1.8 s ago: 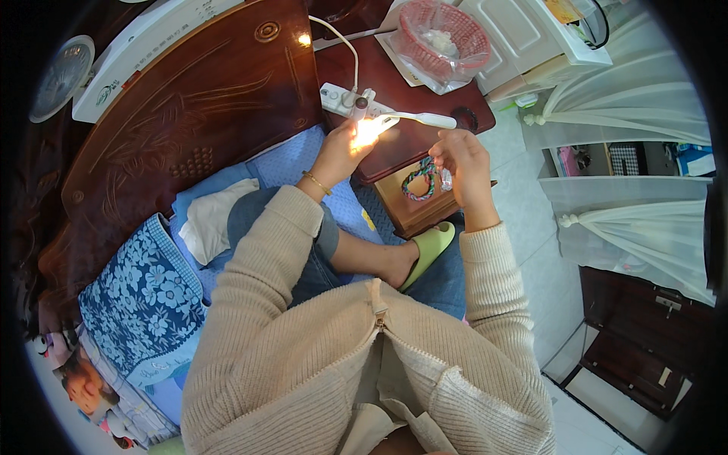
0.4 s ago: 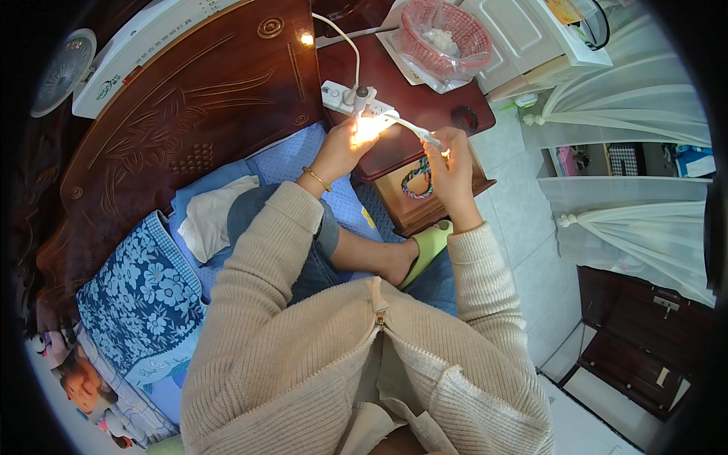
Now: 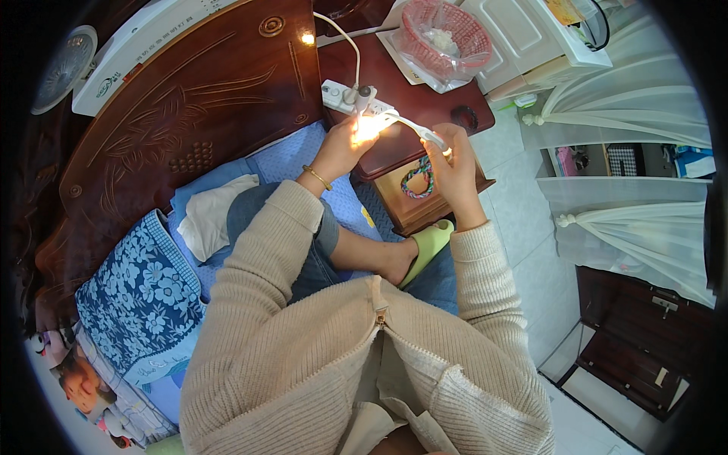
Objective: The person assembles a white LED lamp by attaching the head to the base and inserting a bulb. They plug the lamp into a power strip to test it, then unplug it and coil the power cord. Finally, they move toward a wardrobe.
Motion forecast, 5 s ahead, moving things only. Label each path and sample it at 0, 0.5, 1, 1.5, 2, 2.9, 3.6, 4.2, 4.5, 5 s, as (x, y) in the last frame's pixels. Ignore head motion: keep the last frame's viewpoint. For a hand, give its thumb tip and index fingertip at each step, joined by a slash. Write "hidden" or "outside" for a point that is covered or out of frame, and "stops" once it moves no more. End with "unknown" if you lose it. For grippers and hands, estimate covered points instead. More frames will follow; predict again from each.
right hand: (429, 143)/(436, 131) (454, 128)/(439, 131) (434, 144)/(441, 138) (437, 147)/(443, 138) (427, 149)/(437, 138) (432, 149)/(446, 125) (436, 143)/(435, 145) (422, 151)/(428, 138) (420, 151)/(424, 138) (433, 133)/(425, 128)

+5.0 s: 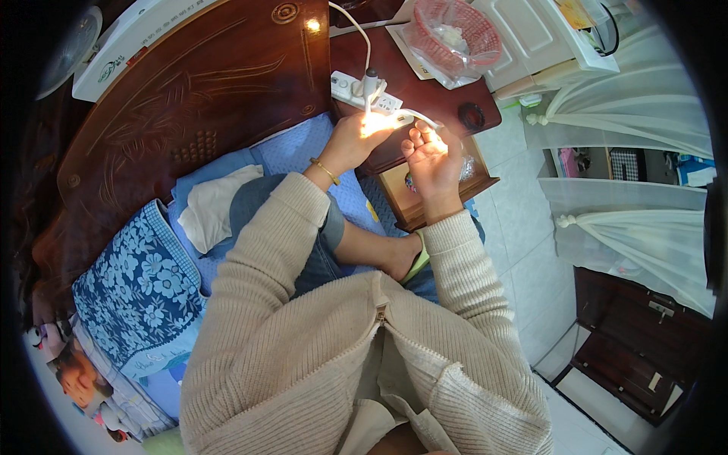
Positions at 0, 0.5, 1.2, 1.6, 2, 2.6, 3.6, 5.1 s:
white flexible LED lamp head: (425, 119) (424, 123) (419, 125) (422, 130) (424, 130) (423, 132) (425, 132) (420, 141)
right hand: (443, 129)/(436, 123) (434, 137)/(431, 128) (419, 137)/(412, 139) (445, 140)/(420, 137) (455, 151)/(432, 150) (438, 147)/(426, 139) (429, 152)/(428, 148) (417, 157)/(428, 164)

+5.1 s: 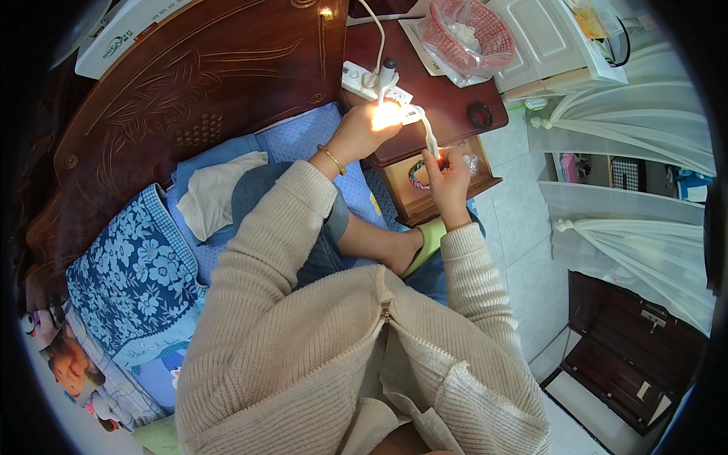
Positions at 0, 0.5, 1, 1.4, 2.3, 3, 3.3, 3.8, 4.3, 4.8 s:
white flexible LED lamp head: (430, 136) (443, 131) (432, 131) (434, 132) (441, 127) (446, 126) (444, 127) (438, 135) (437, 124) (435, 122)
left hand: (399, 123)/(398, 118) (400, 125)/(399, 119) (401, 135)/(405, 117) (399, 139)/(401, 119) (394, 136)/(399, 118) stops
right hand: (426, 152)/(436, 160) (447, 145)/(453, 140) (446, 137)/(431, 143) (438, 121)/(447, 150) (436, 123)/(440, 136) (452, 123)/(447, 127) (447, 129)/(448, 127) (442, 147)/(444, 131) (435, 143)/(448, 129) (429, 198)/(434, 192)

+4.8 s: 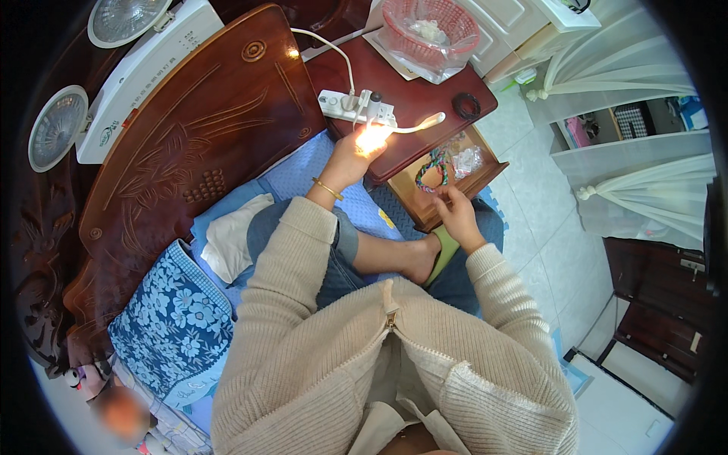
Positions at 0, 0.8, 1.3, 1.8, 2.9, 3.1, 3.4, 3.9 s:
white flexible LED lamp head: (420, 126) (423, 129) (426, 138) (424, 142) (410, 151) stops
right hand: (435, 201)/(439, 195) (452, 127)/(458, 104) (449, 130)/(449, 131) (455, 134)/(449, 150) (420, 165)/(416, 170) (417, 165)/(428, 165) stops

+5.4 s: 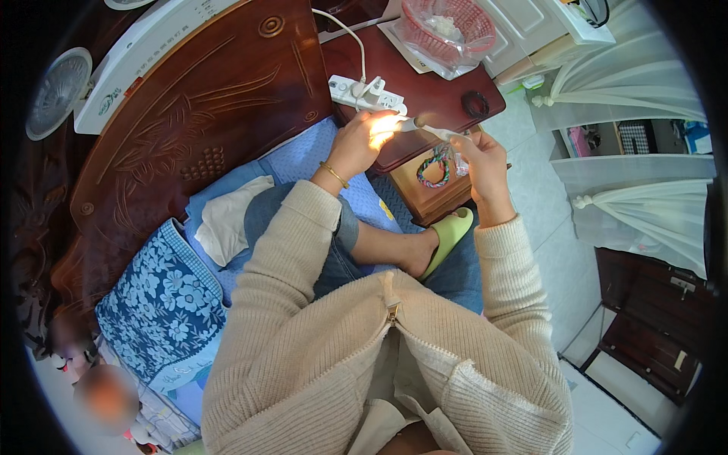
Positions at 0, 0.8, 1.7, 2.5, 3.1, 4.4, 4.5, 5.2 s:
white lamp base with small bulb and fan attachment: (384, 125) (385, 116) (391, 129) (399, 135) (392, 135) (392, 127) (396, 126) (395, 115)
white flexible LED lamp head: (438, 132) (435, 142) (438, 93) (425, 82) (411, 73) (437, 84) (440, 83) (419, 58)
left hand: (391, 133)/(398, 118) (375, 133)/(394, 119) (395, 144)/(397, 123) (396, 130)/(397, 130) (384, 116)/(388, 121) (398, 140)/(393, 119) (399, 139)/(394, 119) (391, 128)/(387, 111)
right hand: (455, 136)/(464, 145) (455, 141)/(464, 149) (484, 136)/(476, 149) (423, 131)/(418, 133) (418, 131)/(414, 133) (411, 135)/(416, 123) (416, 131)/(423, 119) (393, 130)/(381, 122)

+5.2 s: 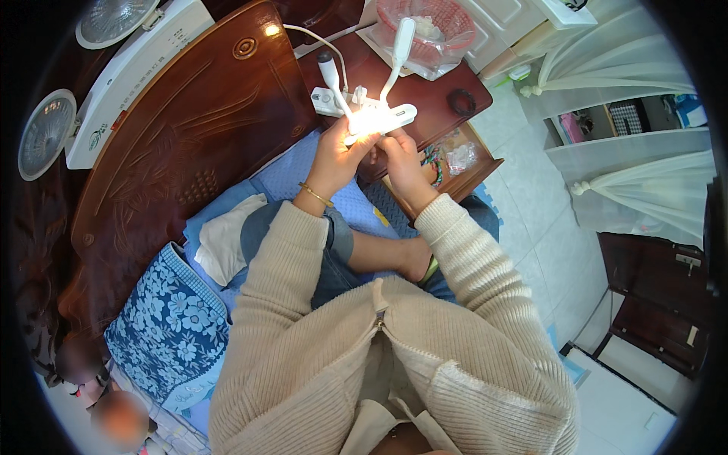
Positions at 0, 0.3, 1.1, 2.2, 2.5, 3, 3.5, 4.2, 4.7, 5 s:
white lamp base with small bulb and fan attachment: (380, 122) (378, 120) (405, 212) (365, 155) (347, 151) (386, 180) (432, 213) (423, 161) hidden hidden
white flexible LED lamp head: (397, 63) (380, 57) (454, 152) (473, 186) (515, 83) (420, 161) (420, 161) (420, 161) hidden hidden
wooden nightstand drawer: (444, 172) (444, 172) (444, 172) (444, 172) (444, 172) (444, 172) (444, 172) (438, 175) (430, 153) (430, 146)
left hand: (376, 136)/(371, 119) (372, 134)/(366, 112) (406, 218)/(402, 195) (366, 167)/(356, 151) (352, 158)/(339, 148) (386, 186)/(380, 172) (412, 223)/(404, 194) (390, 179)/(383, 163) (394, 176)/(386, 164) (391, 171)/(382, 160)
right hand: (380, 137)/(367, 131) (379, 133)/(368, 127) (422, 211)/(427, 196) (473, 202)/(464, 201) (506, 112)/(498, 105) (423, 206)/(425, 195) (439, 207)/(430, 211) (462, 175)/(466, 184) (468, 146)/(445, 147) (459, 136)/(430, 135)

